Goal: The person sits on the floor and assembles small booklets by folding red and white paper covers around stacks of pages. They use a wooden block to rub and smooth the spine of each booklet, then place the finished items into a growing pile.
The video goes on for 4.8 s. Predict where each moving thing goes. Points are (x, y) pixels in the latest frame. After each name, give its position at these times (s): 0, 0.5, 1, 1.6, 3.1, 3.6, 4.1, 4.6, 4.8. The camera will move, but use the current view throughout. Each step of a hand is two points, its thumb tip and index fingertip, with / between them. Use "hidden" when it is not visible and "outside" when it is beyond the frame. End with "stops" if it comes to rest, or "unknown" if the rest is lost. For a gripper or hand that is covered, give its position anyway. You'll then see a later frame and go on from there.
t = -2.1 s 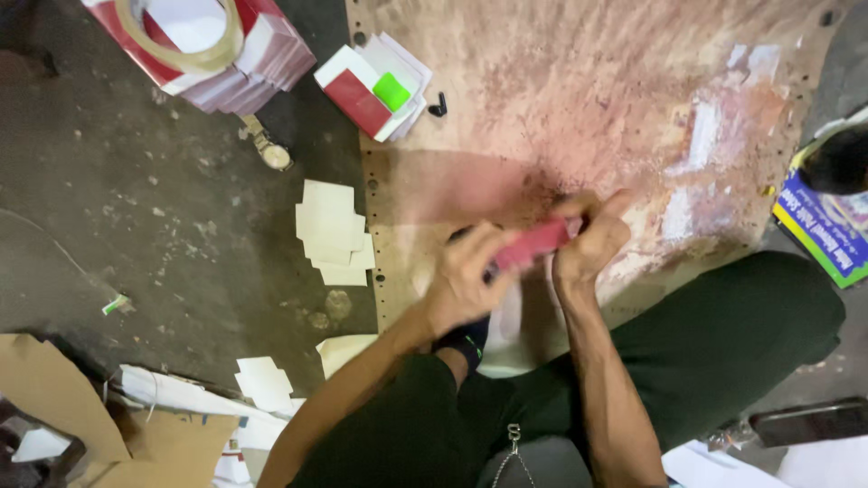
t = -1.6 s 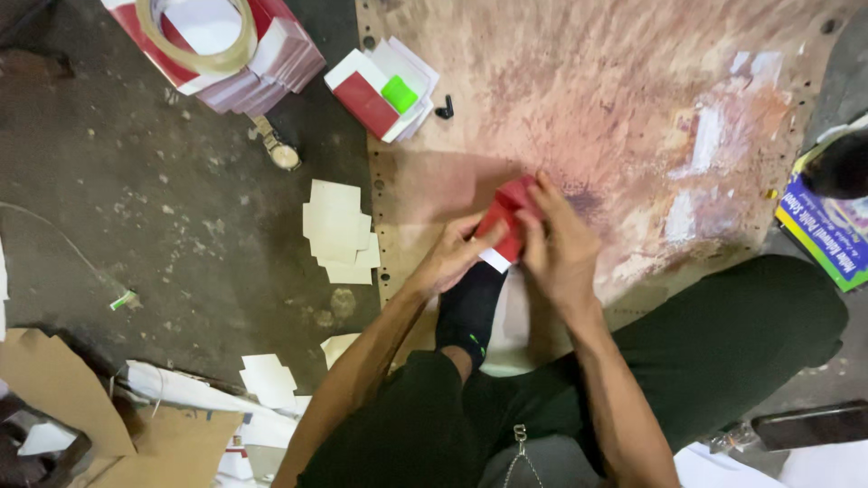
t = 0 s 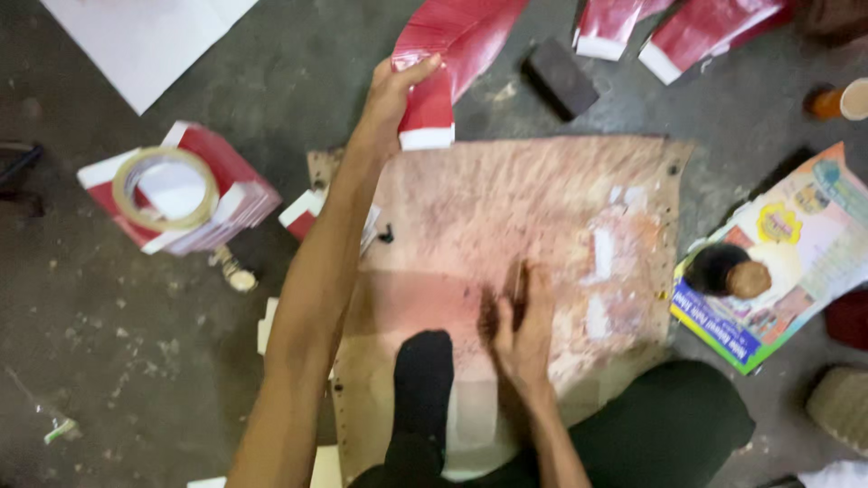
stack of flat red and white paper blanks: (315, 216) (315, 216) (315, 216) (339, 230) (467, 305) (453, 309) (449, 295) (459, 315) (457, 326)
right hand: (504, 298)/(534, 265) (495, 280)/(510, 252) (486, 294)/(522, 262) (465, 354)/(481, 315) (487, 315)/(501, 280) (452, 321)/(493, 287) (450, 308)/(458, 294) (485, 333)/(493, 330) (472, 349)/(473, 336)

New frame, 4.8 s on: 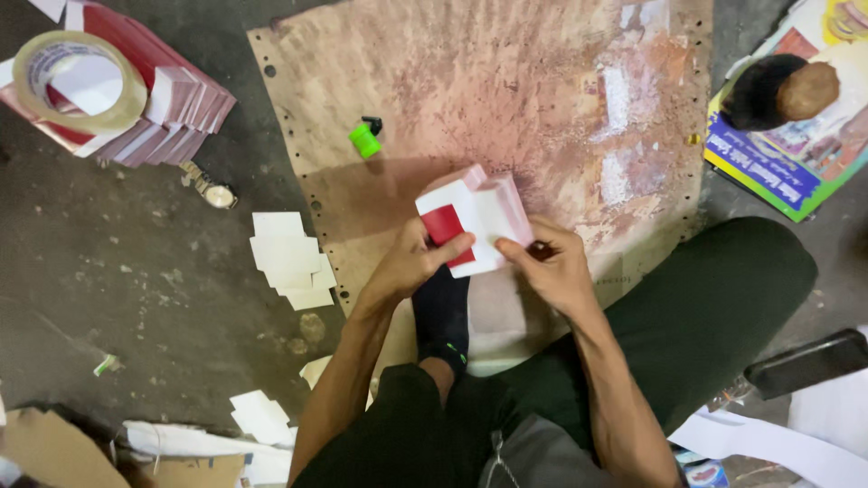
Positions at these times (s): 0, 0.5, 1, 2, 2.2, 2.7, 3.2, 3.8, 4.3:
stack of flat red and white paper blanks: (473, 221) (468, 221) (472, 216) (513, 193) (524, 185) (533, 168) (520, 168) (515, 163) (508, 183)
left hand: (474, 238)/(478, 224) (466, 242)/(470, 226) (472, 234)/(462, 204) (495, 211)/(482, 188) (503, 205)/(499, 186) (518, 191)/(513, 162) (484, 229)/(515, 195) (483, 240)/(506, 220) (500, 230)/(519, 195)
right hand: (494, 244)/(494, 229) (509, 245)/(507, 234) (490, 228)/(486, 224) (529, 208)/(548, 199) (527, 195)/(568, 187) (525, 189)/(545, 178) (520, 193)/(573, 161) (511, 197)/(558, 142) (535, 202)/(581, 157)

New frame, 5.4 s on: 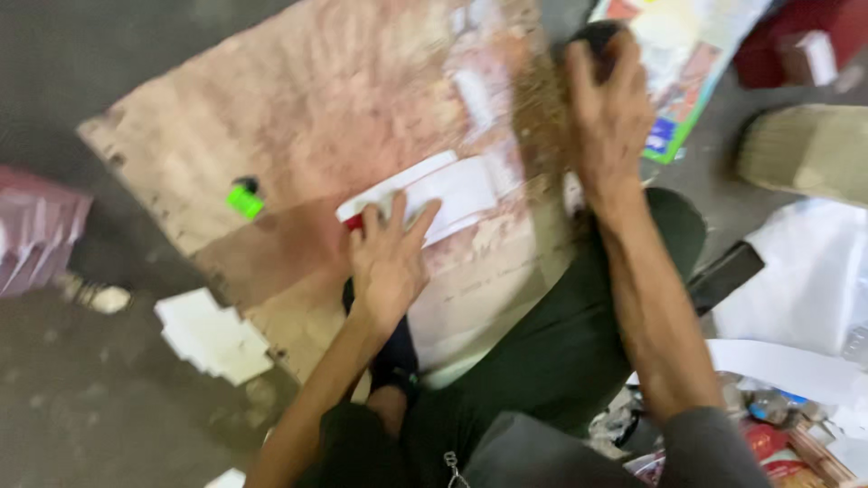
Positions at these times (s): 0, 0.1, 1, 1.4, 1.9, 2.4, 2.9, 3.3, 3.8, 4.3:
stack of flat red and white paper blanks: (418, 201) (418, 208) (416, 195) (423, 182) (412, 173) (406, 187) (429, 175) (424, 179) (417, 190) (418, 186)
round wooden block with dark base: (602, 54) (649, 51) (487, 187) (445, 213) (463, 180) (494, 168) (428, 186) (444, 219) (477, 176) (474, 172)
left hand: (412, 249)/(433, 204) (414, 247)/(430, 196) (423, 228)/(373, 169) (411, 227)/(371, 159) (409, 218)/(397, 169) (414, 217)/(434, 183) (415, 231)/(386, 163) (412, 231)/(373, 164) (413, 252)/(440, 214) (411, 247)/(442, 209)
right hand: (587, 81)/(602, 57) (618, 72)/(651, 52) (464, 199)/(481, 159) (425, 217)/(437, 177) (454, 185)/(469, 152) (480, 160)/(488, 127) (439, 217)/(455, 174) (429, 210)/(438, 173) (477, 206)/(493, 175) (468, 196)/(487, 161)

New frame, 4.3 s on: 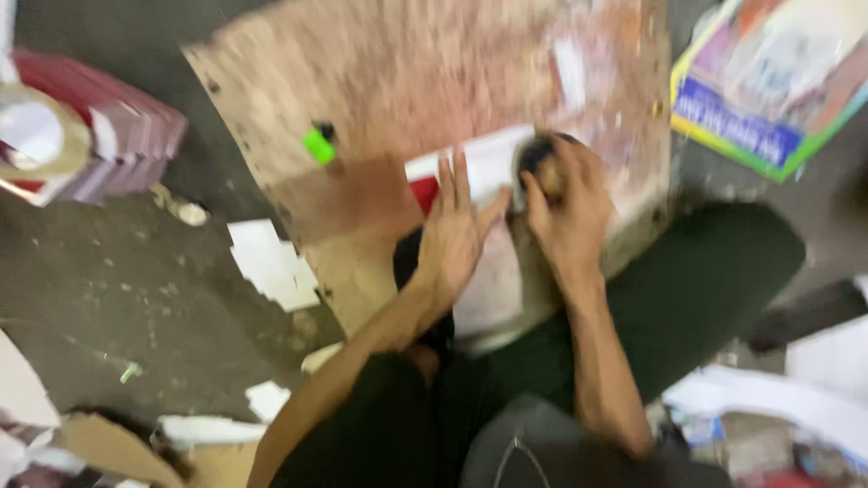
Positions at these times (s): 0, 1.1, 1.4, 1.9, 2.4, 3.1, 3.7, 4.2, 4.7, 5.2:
stack of flat red and white paper blanks: (483, 171) (484, 162) (477, 181) (494, 200) (486, 198) (505, 185) (479, 263) (454, 259) (401, 253) (422, 221)
round wooden block with dark base: (547, 167) (490, 171) (540, 198) (634, 129) stops
thin stack of red and white paper blanks: hidden hidden hidden hidden (337, 99) (355, 119) stops
left hand: (464, 232)/(503, 200) (462, 214)/(436, 139) (467, 225)/(458, 194) (457, 214)/(470, 185) (401, 126)/(364, 53) (476, 202)/(479, 132) (461, 274)/(465, 263) (443, 293)/(432, 255) (407, 267)/(395, 253) (415, 256)/(421, 263)
right hand: (534, 196)/(563, 162) (478, 191)/(505, 153) (531, 203)/(571, 176) (544, 213)/(579, 172) (495, 232)/(514, 163) (515, 218)/(556, 197) (501, 277)/(504, 263) (471, 271)/(497, 227) (513, 283)/(505, 269) (449, 255)/(452, 240)

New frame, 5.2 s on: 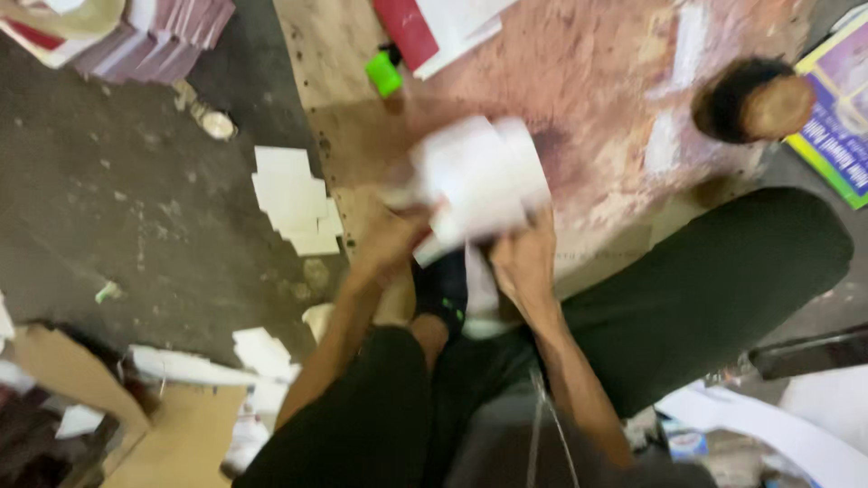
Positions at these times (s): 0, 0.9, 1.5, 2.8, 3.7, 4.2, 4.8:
stack of flat red and white paper blanks: (472, 183) (468, 197) (451, 208) (468, 226) (478, 225) (467, 238) (464, 195)
small pile of folded red paper covers: hidden hidden (488, 240) (492, 251) (509, 247) (490, 267) hidden
left hand: (452, 219)/(453, 228) (456, 218)/(454, 211) (458, 232)/(445, 198) (452, 223)/(444, 201) (459, 226)/(446, 190) (446, 202)/(445, 185) (454, 217)/(456, 210)
right hand: (502, 226)/(506, 210) (512, 232)/(514, 212) (507, 228)/(501, 215) (507, 223)/(507, 202) (519, 237)/(518, 233) (508, 238)/(509, 216) (501, 240)/(502, 222)

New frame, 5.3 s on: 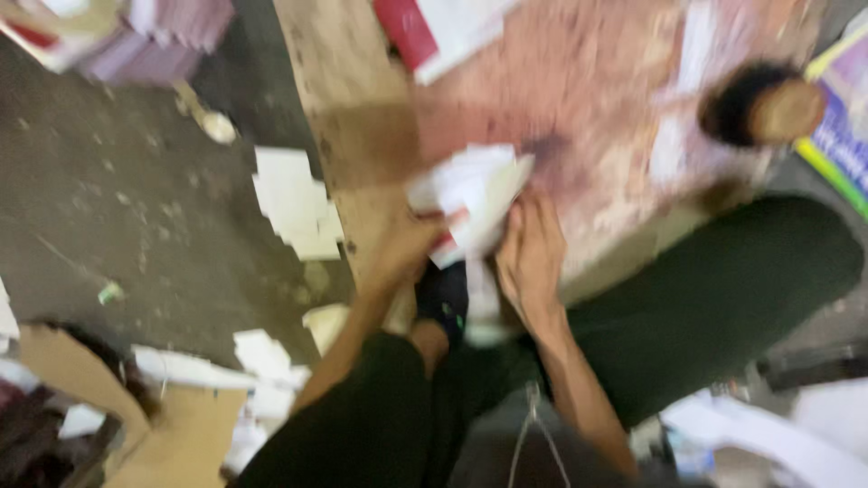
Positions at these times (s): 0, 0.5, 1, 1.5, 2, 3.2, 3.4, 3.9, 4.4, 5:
stack of flat red and white paper blanks: (468, 201) (467, 206) (447, 174) (466, 205) (469, 203) (434, 145) (446, 160) (445, 152) (445, 179) (467, 173)
small pile of folded red paper covers: hidden (503, 216) (495, 213) (508, 215) hidden (502, 175) (497, 183) (493, 186) (498, 205) (499, 212)
left hand: (460, 220)/(450, 202) (462, 200)/(452, 179) (415, 178)/(403, 157) (423, 192)/(434, 158) (439, 213)/(434, 215) (427, 182)/(428, 173) (448, 214)/(440, 194) (449, 209)/(433, 188) (416, 196)/(400, 186) (443, 200)/(437, 186)
right hand: (514, 226)/(515, 195) (516, 221)/(514, 200) (529, 279)/(517, 252) (506, 216)/(517, 192) (498, 220)/(502, 197) (504, 224)/(508, 211) (503, 217)/(506, 198) (503, 222)/(505, 202) (519, 339)/(508, 311) (507, 229)/(509, 206)

